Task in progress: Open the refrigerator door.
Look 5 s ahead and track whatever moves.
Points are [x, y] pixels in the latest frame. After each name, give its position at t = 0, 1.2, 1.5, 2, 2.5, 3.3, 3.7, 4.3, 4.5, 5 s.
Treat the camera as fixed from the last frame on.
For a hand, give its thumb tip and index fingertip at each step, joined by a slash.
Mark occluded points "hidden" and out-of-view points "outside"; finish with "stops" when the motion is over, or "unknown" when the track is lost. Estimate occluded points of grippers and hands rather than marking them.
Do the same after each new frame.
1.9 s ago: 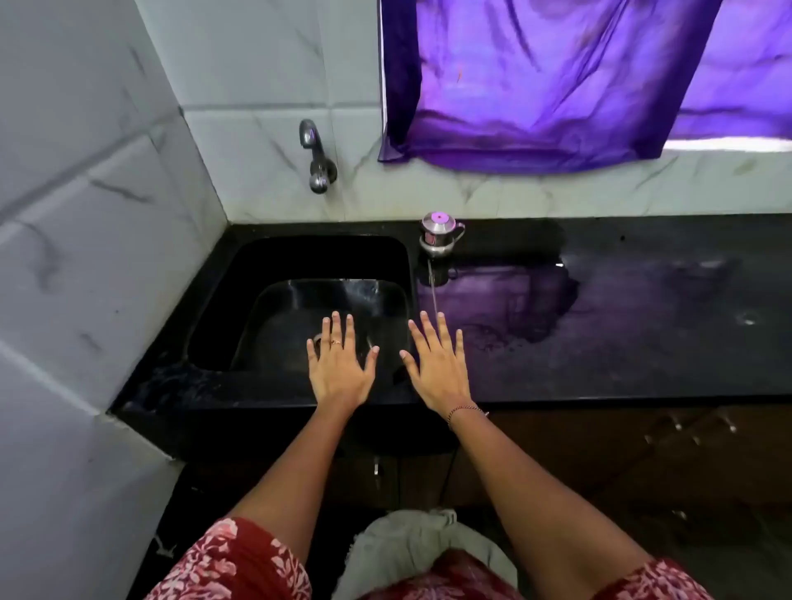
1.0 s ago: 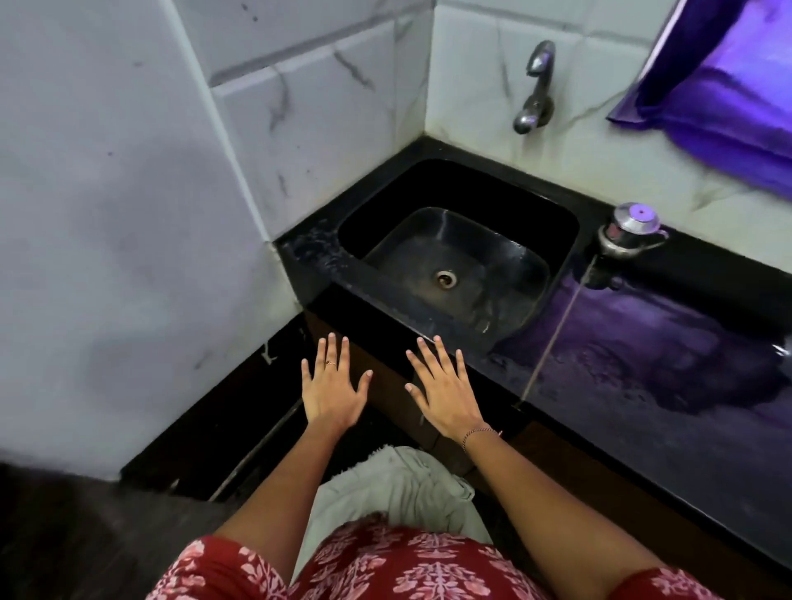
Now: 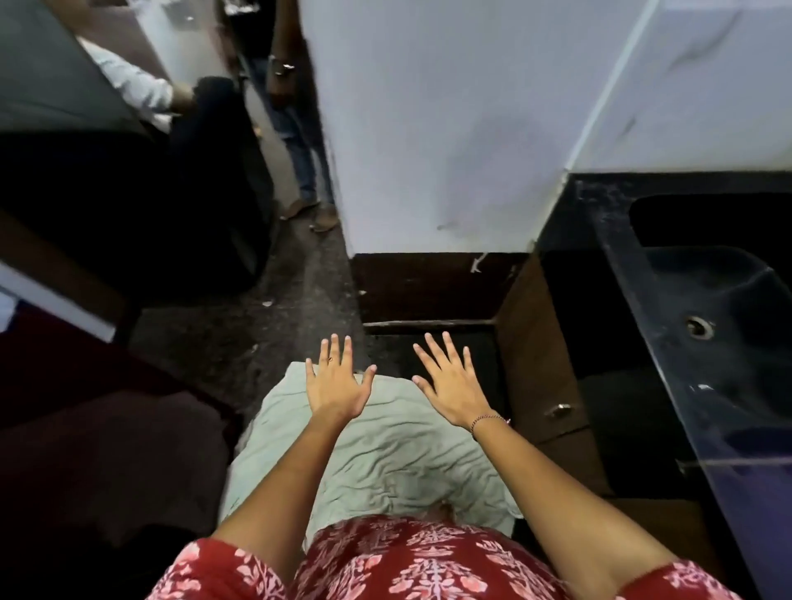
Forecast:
maroon refrigerator door: [80, 433] [80, 433] [80, 433] outside outside outside [5, 458] [121, 396] [143, 383] [189, 338]
left hand: [372, 362]/[344, 334] outside outside outside outside outside outside outside outside [112, 205]/[51, 161]
right hand: [415, 376]/[418, 343] outside outside outside outside outside outside outside outside [126, 201]/[107, 181]

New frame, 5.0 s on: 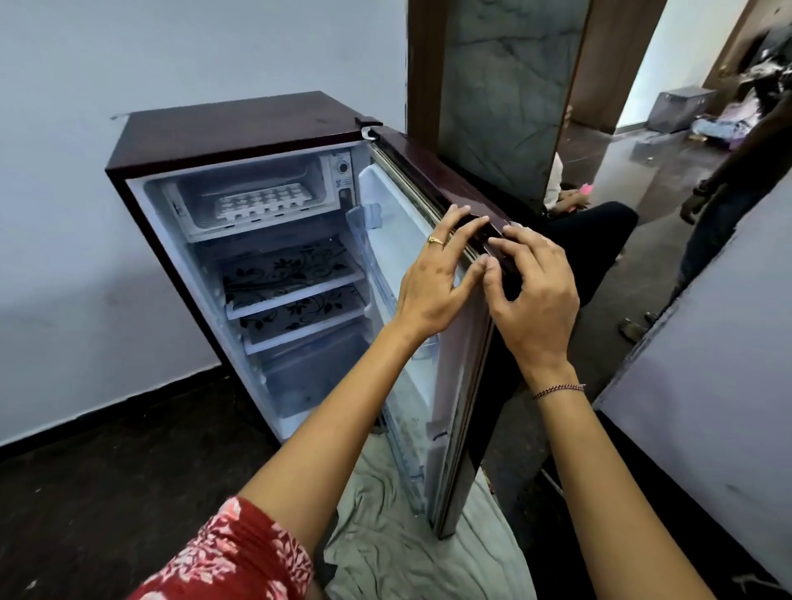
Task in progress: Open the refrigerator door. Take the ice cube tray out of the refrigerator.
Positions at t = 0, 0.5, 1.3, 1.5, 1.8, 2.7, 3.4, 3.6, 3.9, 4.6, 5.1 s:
maroon refrigerator door: [433, 340] [447, 333] [454, 296] stops
white ice cube tray: [262, 203] [262, 203] [262, 203] [262, 203] [262, 203] [262, 203] [265, 197] [265, 195] [263, 202] [267, 247] [270, 288]
left hand: [486, 251]/[484, 215] [526, 241]/[525, 203] [370, 269]/[350, 242] [324, 288]/[302, 264] [275, 298]/[255, 282] [235, 224]/[223, 219] [227, 198]/[220, 199] [226, 209]/[220, 200] [222, 217]/[211, 208] [214, 264]/[201, 258] [210, 311]/[197, 309]
right hand: [493, 255]/[496, 239] [554, 243]/[547, 227] [411, 272]/[401, 254] [368, 287]/[358, 269] [313, 297]/[304, 280] [275, 223]/[276, 212] [298, 188]/[305, 182] [306, 188]/[307, 180] [307, 193]/[308, 185] [316, 235]/[324, 229] [321, 271]/[328, 261]

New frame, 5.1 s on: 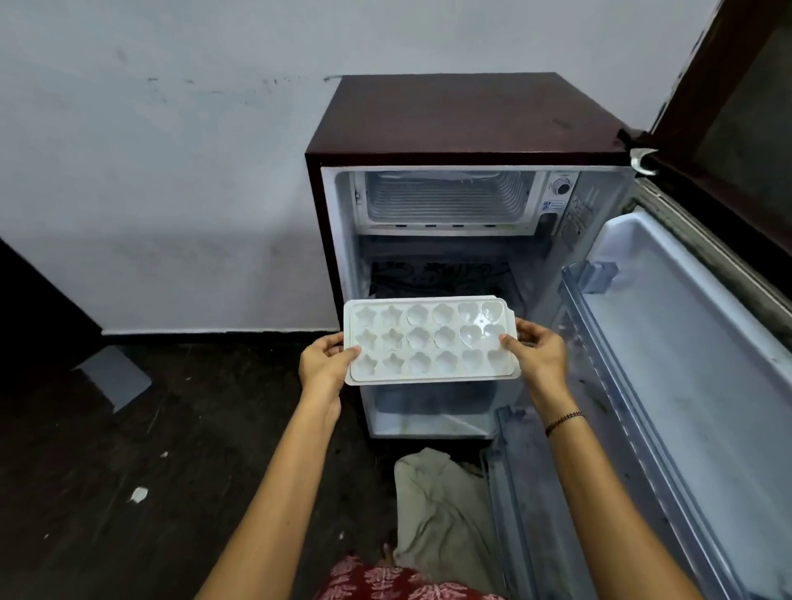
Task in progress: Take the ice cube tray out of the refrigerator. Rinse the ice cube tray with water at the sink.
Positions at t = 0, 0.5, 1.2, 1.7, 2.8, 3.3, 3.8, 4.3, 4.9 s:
white ice cube tray: [431, 339] [424, 450] outside outside hidden hidden hidden hidden hidden
left hand: [358, 349]/[345, 337] [342, 469]/[321, 456] outside/[289, 579] outside unknown
right hand: [500, 337]/[510, 323] [502, 434]/[519, 427] outside outside unknown

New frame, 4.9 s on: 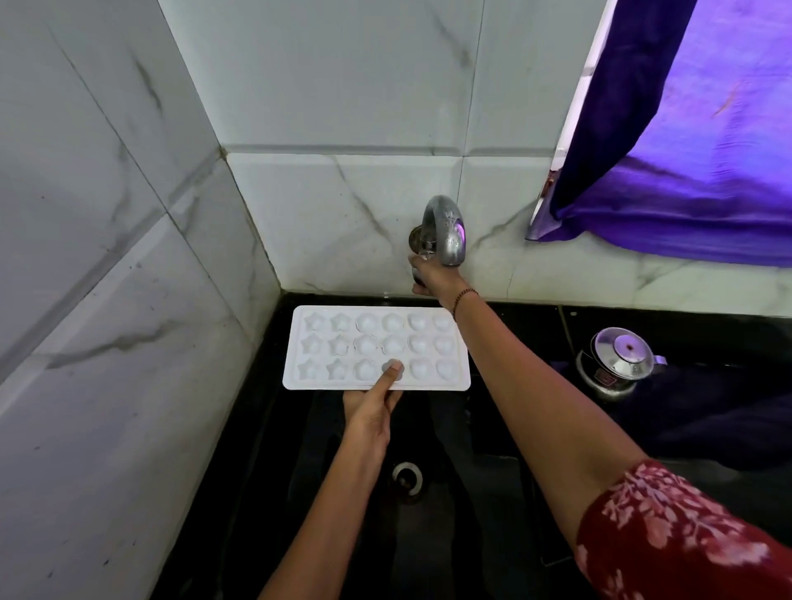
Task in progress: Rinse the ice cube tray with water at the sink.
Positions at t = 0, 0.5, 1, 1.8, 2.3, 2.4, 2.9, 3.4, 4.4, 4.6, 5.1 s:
white ice cube tray: [377, 348] [375, 349] [373, 361] [366, 362] [367, 365] [369, 365] [369, 340] [367, 330] [368, 321] [366, 318] [366, 332]
left hand: [404, 364]/[381, 347] [404, 370]/[379, 347] [405, 383]/[380, 361] [397, 389]/[372, 363] [397, 395]/[372, 371] [398, 396]/[373, 370] [402, 366]/[374, 339] [400, 357]/[376, 329] [394, 351]/[374, 326] [390, 346]/[370, 325] [390, 360]/[375, 342]
right hand: [409, 258]/[412, 263] [413, 257]/[427, 262] [422, 315]/[439, 304] [463, 343]/[434, 325] [459, 351]/[433, 337] [462, 350]/[440, 336] [440, 346]/[443, 334] [432, 340]/[437, 327] [450, 350]/[447, 334] [444, 351]/[440, 329] [434, 364]/[441, 344]

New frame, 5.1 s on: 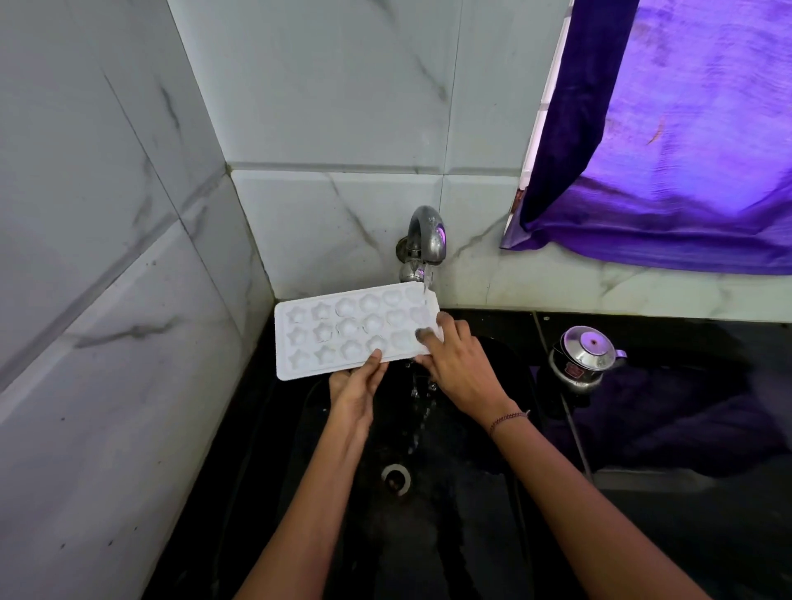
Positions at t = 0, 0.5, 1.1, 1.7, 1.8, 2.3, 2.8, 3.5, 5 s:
white ice cube tray: [359, 329] [370, 330] [370, 344] [374, 340] [377, 340] [381, 313] [380, 305] [383, 301] [379, 307]
left hand: [381, 354]/[366, 339] [387, 371]/[368, 354] [362, 358]/[359, 351] [370, 356]/[367, 347] [372, 357]/[369, 347] [384, 334]/[379, 325] [383, 327]/[377, 320] [388, 325]/[379, 315] [387, 332]/[374, 324]
right hand: [421, 357]/[427, 340] [416, 381]/[422, 367] [425, 351]/[422, 342] [422, 351]/[423, 345] [423, 349]/[428, 340] [421, 337]/[426, 326] [416, 334]/[423, 324] [409, 348]/[418, 332] [406, 366]/[413, 346]

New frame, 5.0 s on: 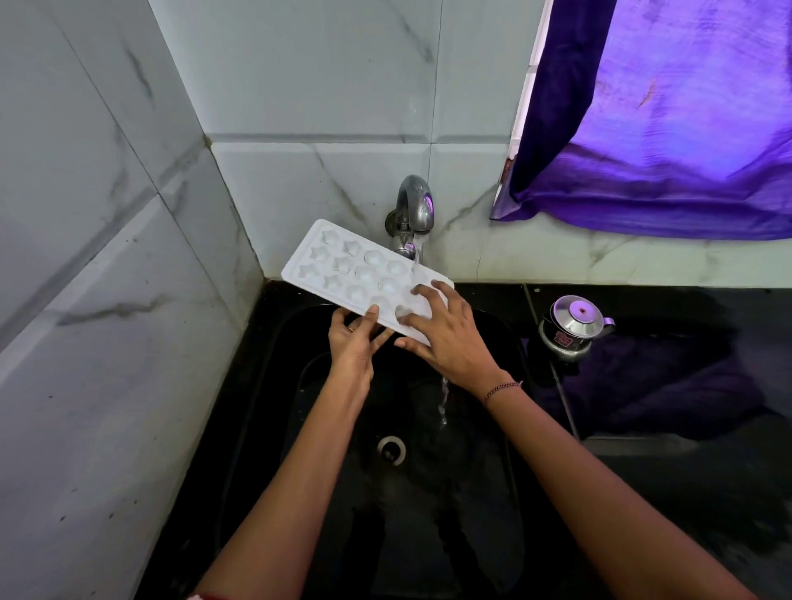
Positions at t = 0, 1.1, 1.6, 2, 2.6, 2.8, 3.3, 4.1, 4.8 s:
white ice cube tray: [368, 280] [386, 317] [394, 300] [405, 292] [426, 286] [414, 288] [412, 292] [455, 288] [435, 304]
left hand: [377, 305]/[364, 297] [405, 344]/[381, 321] [409, 330]/[400, 310] [400, 319]/[390, 300] [392, 299]/[391, 287] [377, 302]/[377, 291] [368, 301]/[376, 291] [410, 282]/[419, 279] [389, 294]/[402, 291]
right hand: [396, 338]/[403, 318] [430, 317]/[410, 300] [413, 295]/[410, 282] [425, 293]/[430, 273] [429, 298]/[426, 287] [415, 301]/[416, 295] [408, 302]/[415, 300] [424, 292]/[429, 281] [405, 306]/[409, 293]

